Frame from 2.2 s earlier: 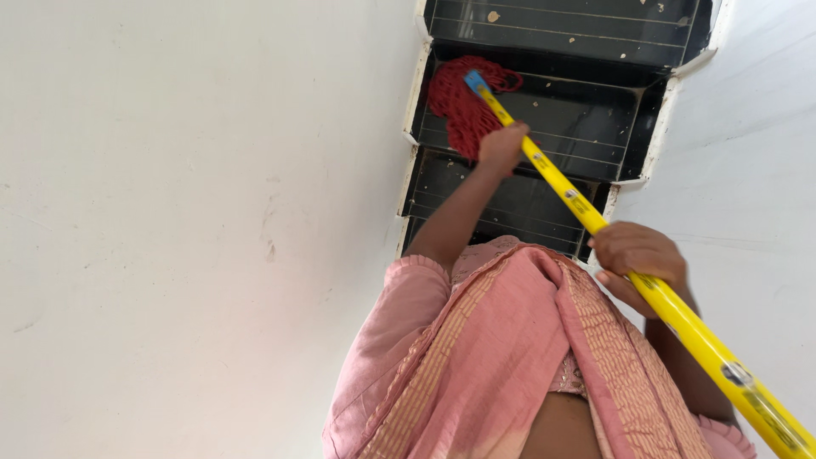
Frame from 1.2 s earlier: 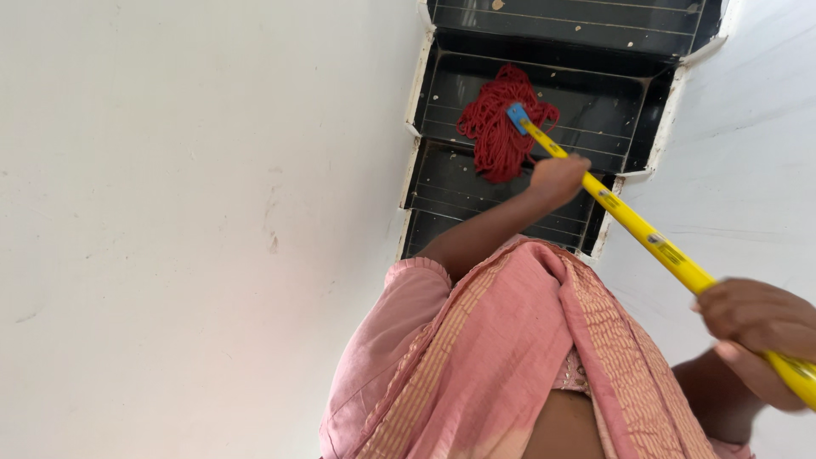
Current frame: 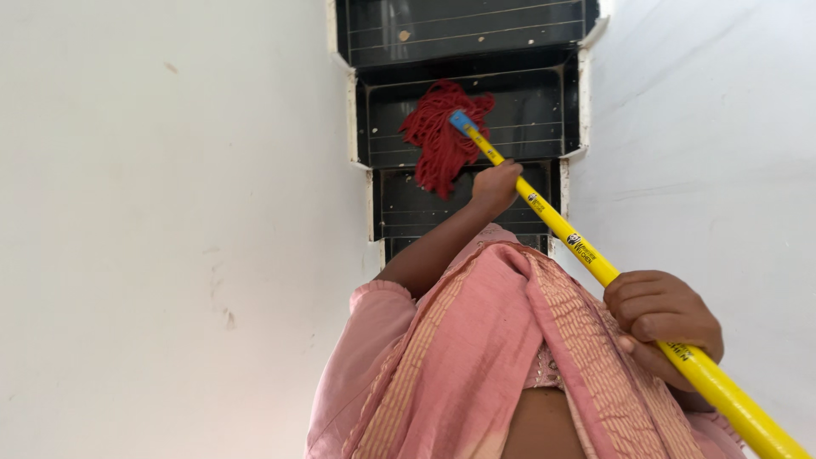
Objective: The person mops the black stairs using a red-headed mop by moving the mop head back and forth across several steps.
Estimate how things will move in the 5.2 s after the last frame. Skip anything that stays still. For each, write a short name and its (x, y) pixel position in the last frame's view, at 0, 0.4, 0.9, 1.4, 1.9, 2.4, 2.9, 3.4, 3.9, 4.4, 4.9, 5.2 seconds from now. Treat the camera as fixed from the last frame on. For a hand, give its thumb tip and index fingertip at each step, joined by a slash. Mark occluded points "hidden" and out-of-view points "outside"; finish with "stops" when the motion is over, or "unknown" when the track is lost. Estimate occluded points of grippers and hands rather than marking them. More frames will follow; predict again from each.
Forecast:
red string mop with yellow handle: (561, 228) (613, 214) (616, 244) (535, 272) (527, 239) (571, 247) (534, 292) (512, 241) (567, 246) (528, 291) (512, 247) (546, 236)
left hand: (517, 185)/(516, 178) (574, 162)/(576, 155) (585, 189)/(586, 187) (512, 217)/(513, 214) (508, 182)/(511, 176) (561, 186)/(565, 182) (518, 229)/(519, 227) (492, 180)/(500, 170) (550, 180)/(558, 173) (513, 230)/(517, 223) (496, 188)/(502, 180) (536, 172)/(544, 167)
right hand: (616, 344)/(651, 346) (648, 308)/(669, 324) (652, 340)/(657, 362) (545, 393)/(570, 412) (522, 338)/(542, 354) (566, 328)/(573, 350) (523, 407)/(540, 429) (514, 332)/(524, 346) (582, 324)/(579, 341) (515, 396)/(528, 413) (503, 339)/(513, 351) (533, 314)/(532, 327)

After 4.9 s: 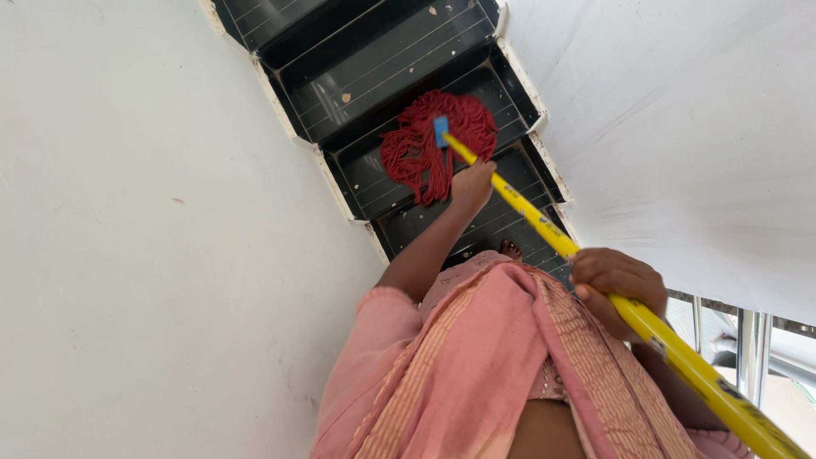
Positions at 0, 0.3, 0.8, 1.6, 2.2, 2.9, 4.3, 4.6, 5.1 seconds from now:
red string mop with yellow handle: (533, 217) (557, 194) (587, 244) (519, 223) (602, 219) (539, 258) (533, 241) (542, 238) (561, 237)
left hand: (489, 179)/(491, 170) (516, 150)/(521, 143) (542, 198)/(544, 193) (472, 192)/(471, 184) (547, 173)/(551, 167) (482, 223)/(481, 218) (519, 221)/(517, 210) (539, 234)/(536, 223) (546, 218)/(544, 210)
right hand: (573, 288)/(588, 294) (587, 256)/(592, 268) (634, 325)/(650, 340) (572, 292)/(591, 301) (660, 284)/(669, 303) (617, 349)/(638, 350) (536, 290)/(547, 286) (540, 271)/(550, 270) (576, 279)/(588, 279)

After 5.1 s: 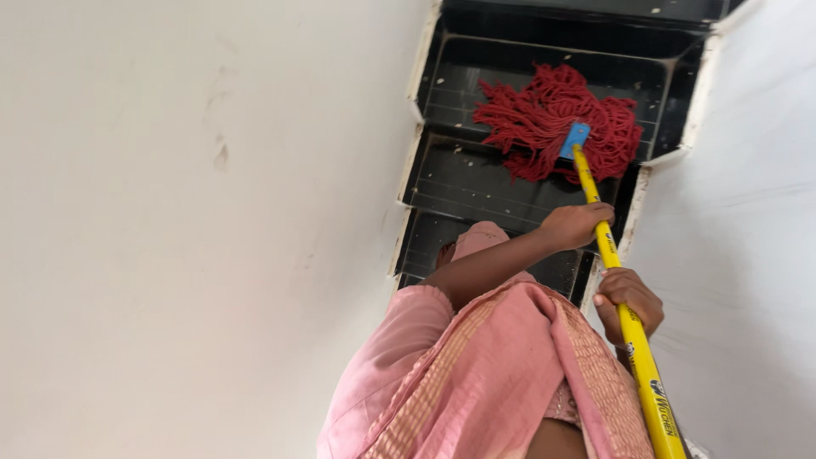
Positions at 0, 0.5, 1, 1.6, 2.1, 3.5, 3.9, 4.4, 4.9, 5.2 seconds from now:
red string mop with yellow handle: (608, 249) (589, 265) (506, 279) (442, 214) (445, 228) (471, 269) (457, 210) (448, 210) (448, 206) (440, 213)
left hand: (603, 228)/(609, 219) (584, 246)/(587, 235) (498, 273)/(500, 264) (442, 195)/(443, 185) (446, 212)/(443, 204) (459, 260)/(461, 249) (456, 197)/(455, 189) (447, 192)/(447, 182) stops
right hand: (595, 290)/(608, 302) (579, 312)/(591, 322) (499, 320)/(502, 308) (425, 251)/(430, 249) (433, 263)/(439, 265) (482, 297)/(484, 300) (447, 239)/(450, 239) (435, 238)/(440, 239) (431, 238)/(436, 239) (421, 244)/(425, 246)

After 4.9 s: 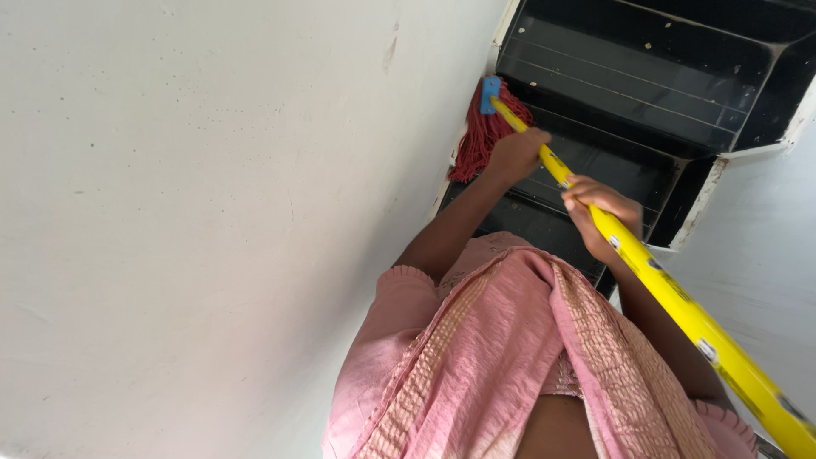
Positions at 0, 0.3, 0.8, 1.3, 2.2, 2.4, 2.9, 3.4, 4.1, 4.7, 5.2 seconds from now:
red string mop with yellow handle: (558, 170) (545, 176) (545, 187) (543, 201) (737, 288) (751, 290) (765, 290) (745, 365) (755, 295) (750, 390) (741, 311)
left hand: (539, 158)/(543, 148) (534, 158)/(537, 151) (533, 165)/(539, 156) (531, 180)/(536, 171) (718, 259)/(733, 256) (725, 259)/(742, 256) (736, 257)/(749, 257) (707, 337)/(721, 336) (731, 262)/(741, 263) (704, 359)/(720, 361) (715, 281)/(735, 280)
right hand: (563, 200)/(569, 201) (545, 205)/(551, 208) (546, 219)/(552, 222) (545, 241)/(552, 241) (730, 339)/(738, 329) (757, 344)/(764, 336) (780, 337)/(786, 331) (765, 425)/(772, 411) (766, 343)/(776, 333) (780, 441)/(794, 437) (755, 354)/(766, 348)

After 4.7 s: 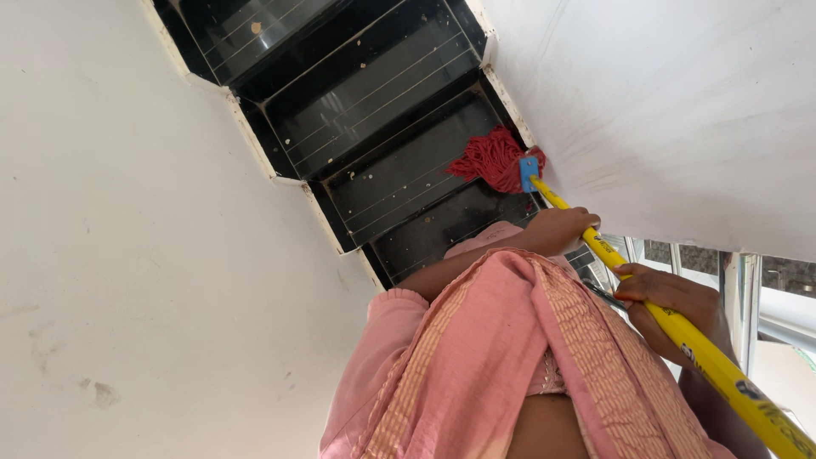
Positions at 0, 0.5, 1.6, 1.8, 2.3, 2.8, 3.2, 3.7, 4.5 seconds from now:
red string mop with yellow handle: (606, 251) (557, 193) (556, 179) (555, 178) (581, 142) (585, 164) (561, 170) (565, 250) (504, 272)
left hand: (584, 240)/(594, 230) (543, 172)/(551, 158) (539, 158)/(548, 147) (536, 162)/(548, 150) (553, 129)/(558, 124) (558, 145)/(563, 135) (536, 155)/(540, 149) (532, 245)/(534, 235) (492, 249)/(486, 235)
right hand: (626, 295)/(623, 289) (568, 236)/(564, 229) (568, 226)/(564, 214) (571, 222)/(567, 212) (606, 166)/(603, 163) (610, 201)/(606, 193) (585, 204)/(580, 197) (603, 294)/(594, 276) (544, 353)/(536, 334)

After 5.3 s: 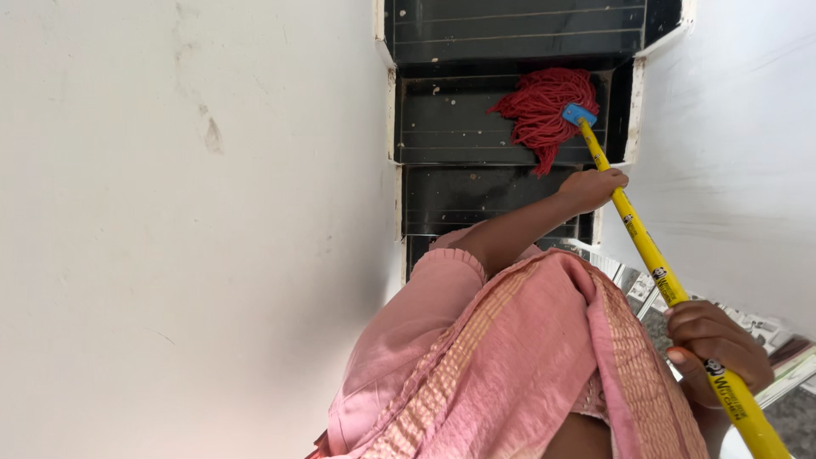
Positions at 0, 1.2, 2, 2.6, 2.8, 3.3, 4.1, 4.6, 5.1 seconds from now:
red string mop with yellow handle: (641, 240) (599, 228) (636, 248) (656, 234) (583, 210) (575, 224) (550, 201) (660, 222) (550, 201)
left hand: (613, 193)/(617, 189) (519, 201)/(517, 189) (559, 198)/(554, 186) (598, 192)/(593, 183) (527, 172)/(526, 161) (508, 190)/(503, 186) (490, 163)/(489, 150) (578, 188)/(576, 180) (491, 162)/(489, 150)
right hand: (665, 345)/(683, 350) (737, 318)/(760, 313) (784, 385)/(807, 394) (767, 344)/(780, 348) (665, 295)/(683, 306) (687, 315)/(714, 319) (614, 284)/(637, 288) outside (610, 290)/(636, 289)

